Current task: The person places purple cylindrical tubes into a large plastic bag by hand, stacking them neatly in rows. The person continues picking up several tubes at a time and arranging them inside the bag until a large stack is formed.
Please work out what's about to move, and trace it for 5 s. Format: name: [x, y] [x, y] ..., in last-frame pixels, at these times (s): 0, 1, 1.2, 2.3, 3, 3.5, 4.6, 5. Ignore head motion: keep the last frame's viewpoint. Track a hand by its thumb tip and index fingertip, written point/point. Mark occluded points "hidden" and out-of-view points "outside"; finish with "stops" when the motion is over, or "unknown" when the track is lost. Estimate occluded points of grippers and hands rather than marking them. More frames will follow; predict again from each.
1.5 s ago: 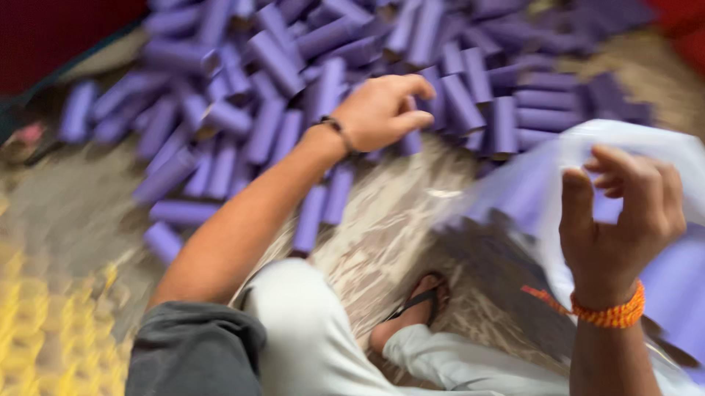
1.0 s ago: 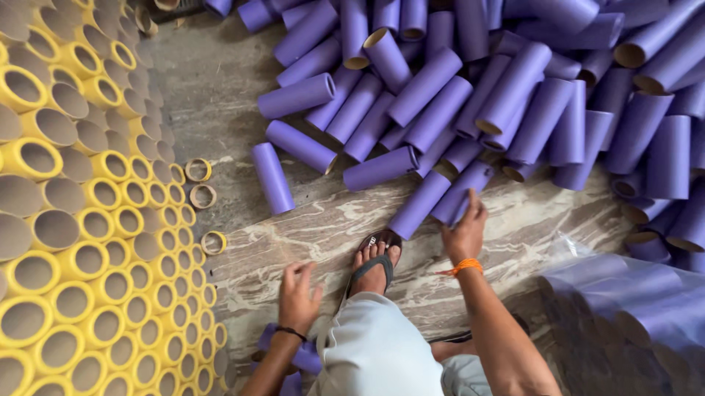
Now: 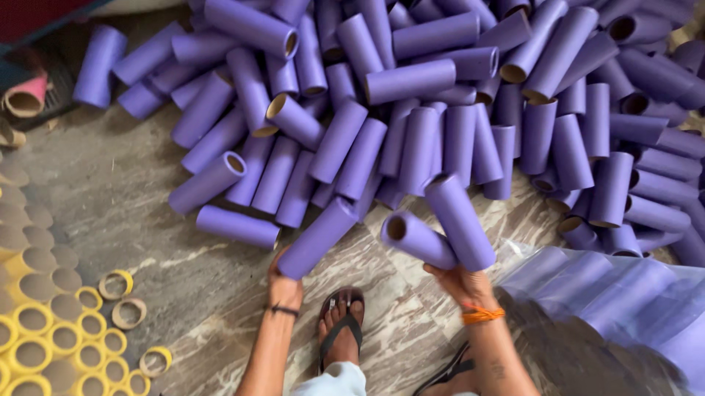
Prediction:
large clear plastic bag: [606, 319] [606, 319] [606, 319] [606, 319] [606, 319] [636, 323] [656, 336] [690, 357]
bunch of purple tubes: [317, 239] [365, 154] [358, 189] [489, 297] outside outside stops
bunch of purple tubes: [441, 229] [445, 158] [442, 143] [691, 389] outside outside stops
left hand: [294, 254]/[292, 244] [341, 188]/[340, 179] [342, 218]/[338, 204] [452, 312]/[474, 291] outside outside outside outside
right hand: [457, 243]/[443, 234] [434, 183]/[446, 172] [431, 169]/[447, 158] outside outside outside outside outside

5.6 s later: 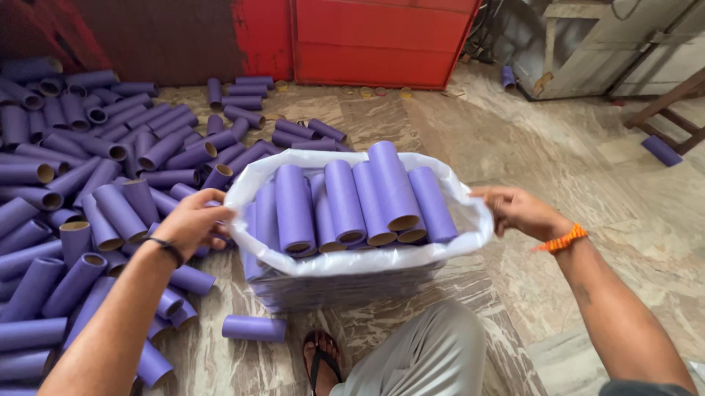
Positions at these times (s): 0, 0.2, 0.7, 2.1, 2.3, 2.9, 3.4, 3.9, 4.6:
large clear plastic bag: [358, 229] [359, 226] [362, 229] [337, 242] stops
purple cardboard tube: [254, 328] [254, 328] [254, 328] [254, 328] [254, 341] [183, 298] [205, 274] [205, 278] [190, 290]
bunch of purple tubes: hidden hidden hidden outside outside outside [156, 382] outside outside
bunch of purple tubes: hidden hidden hidden hidden hidden [173, 306] [195, 286] [193, 288] [173, 303]
left hand: [235, 212]/[235, 205] [262, 203]/[263, 204] [256, 195]/[258, 193] outside outside outside outside outside outside
right hand: [490, 202]/[471, 198] [452, 182]/[440, 185] [466, 183]/[450, 174] [261, 353]/[222, 367] [276, 348]/[246, 351] [183, 318]/[180, 319] [199, 287]/[188, 296] [197, 294]/[192, 294] [178, 307]/[172, 302]

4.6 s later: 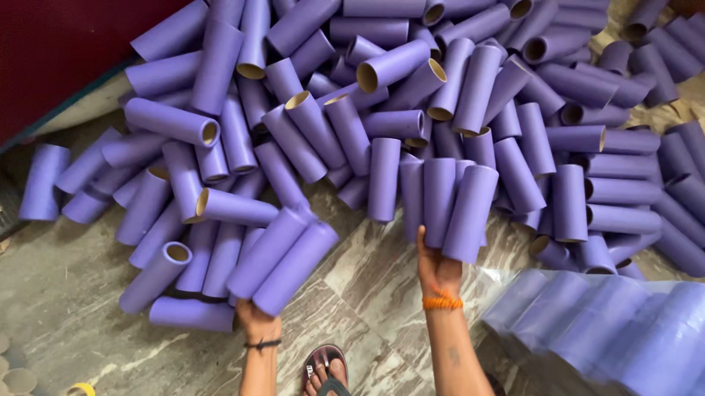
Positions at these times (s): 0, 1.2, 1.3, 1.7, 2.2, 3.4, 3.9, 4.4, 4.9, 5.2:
large clear plastic bag: [606, 335] [606, 335] [606, 335] [606, 335] [606, 335] outside outside outside outside outside
bunch of purple tubes: [282, 261] [362, 291] [371, 287] [458, 341] outside outside outside outside outside outside
bunch of purple tubes: [446, 206] [454, 288] [462, 296] outside outside outside outside outside outside outside
left hand: [242, 283]/[251, 271] [373, 302]/[379, 303] [386, 301]/[390, 299] outside outside outside outside outside outside outside
right hand: [462, 230]/[459, 215] [460, 314]/[449, 295] [458, 319]/[447, 309] outside outside outside unknown

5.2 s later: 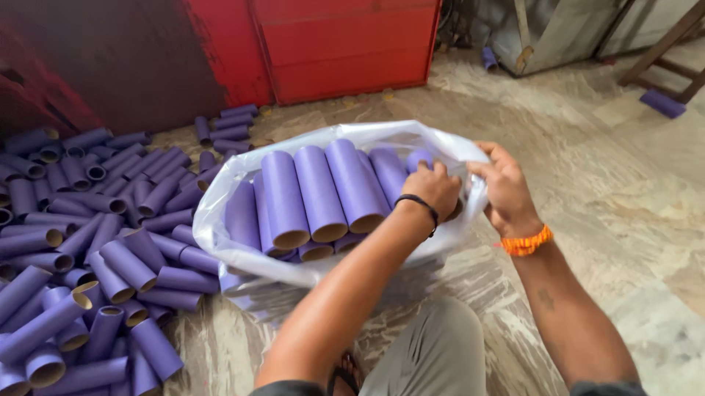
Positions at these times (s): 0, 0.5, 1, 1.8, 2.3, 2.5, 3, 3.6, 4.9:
large clear plastic bag: [336, 218] [330, 224] [351, 216] [319, 256] stops
bunch of purple tubes: hidden hidden hidden hidden outside outside outside [227, 380] [146, 357]
left hand: [451, 195]/[447, 189] [382, 224]/[379, 184] [449, 200]/[438, 177] outside outside outside outside outside outside
right hand: [471, 164]/[469, 148] [472, 161]/[462, 146] [464, 178]/[458, 156] outside/[174, 391] outside [7, 394]/outside outside [255, 357]/[249, 364] [192, 354]/[180, 355]

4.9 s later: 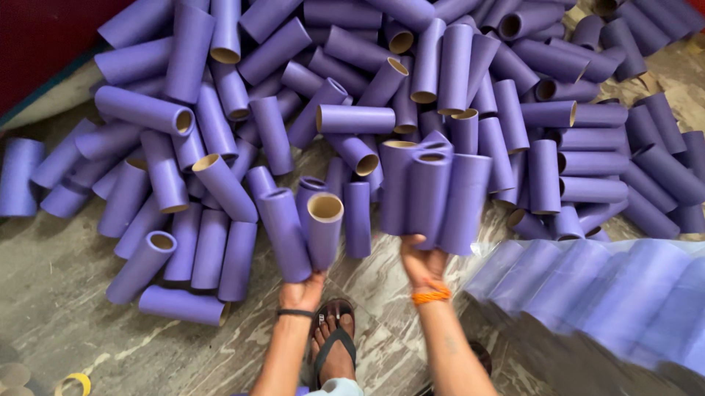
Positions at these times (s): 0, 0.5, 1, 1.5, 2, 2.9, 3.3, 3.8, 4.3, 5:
large clear plastic bag: [595, 314] [595, 314] [595, 314] [595, 314] [595, 314] [595, 314] [595, 314] [678, 312] outside outside
bunch of purple tubes: [302, 228] [313, 223] [325, 214] [310, 240] [405, 334] hidden hidden hidden hidden hidden
bunch of purple tubes: [432, 195] [482, 182] [434, 164] [469, 276] outside hidden hidden hidden hidden hidden
left hand: [293, 251]/[298, 241] [302, 256]/[302, 245] [321, 246]/[324, 236] [286, 251]/[282, 240] [363, 295]/[379, 274] outside outside outside outside outside
right hand: [449, 231]/[436, 214] [491, 214]/[490, 203] [433, 196]/[449, 184] [469, 284]/[466, 267] [500, 373]/[501, 356] outside outside outside outside outside

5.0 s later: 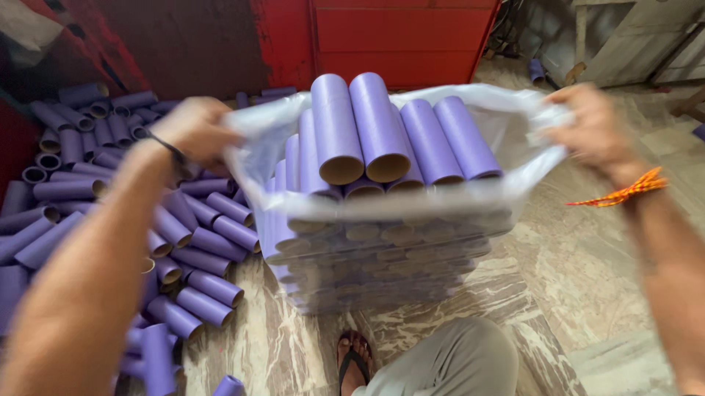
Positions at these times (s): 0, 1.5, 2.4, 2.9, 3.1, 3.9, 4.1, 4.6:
large clear plastic bag: [391, 198] [418, 182] [406, 189] [346, 262] stops
bunch of purple tubes: hidden hidden hidden outside outside [202, 303] [223, 313] [185, 333]
left hand: [240, 143]/[236, 140] [295, 115]/[254, 92] [248, 107]/[243, 90] outside outside outside outside outside
right hand: [543, 133]/[548, 102] [451, 154]/[456, 112] [259, 195]/[239, 163] [227, 391]/outside [230, 384]/outside [228, 313]/[227, 317] [251, 310]/[249, 309] [212, 329]/[204, 338]

